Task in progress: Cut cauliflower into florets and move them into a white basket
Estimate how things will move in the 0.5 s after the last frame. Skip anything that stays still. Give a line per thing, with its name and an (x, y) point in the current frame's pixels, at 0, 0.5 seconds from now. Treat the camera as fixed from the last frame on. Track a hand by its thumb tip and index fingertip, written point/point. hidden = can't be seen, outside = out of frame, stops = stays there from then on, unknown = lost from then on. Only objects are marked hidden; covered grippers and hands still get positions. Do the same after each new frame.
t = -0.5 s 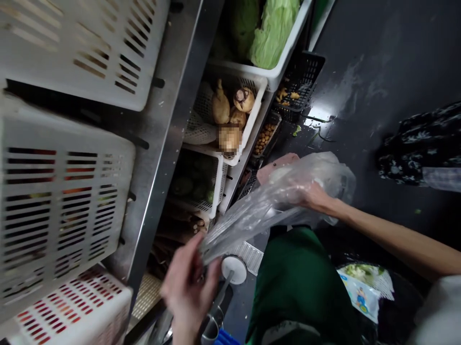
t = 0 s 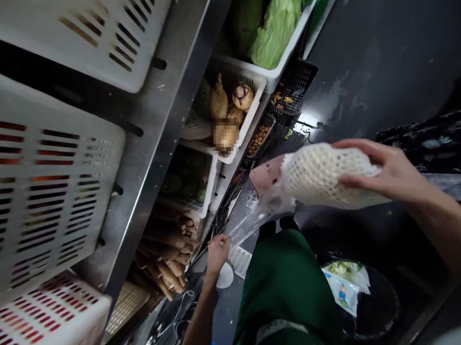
clear plastic bag: (265, 209) (281, 194)
cauliflower in white foam net: (328, 176) (197, 93)
left hand: (227, 238)/(226, 247) (241, 242)/(232, 251)
right hand: (329, 176)/(324, 153) (248, 155)/(247, 161)

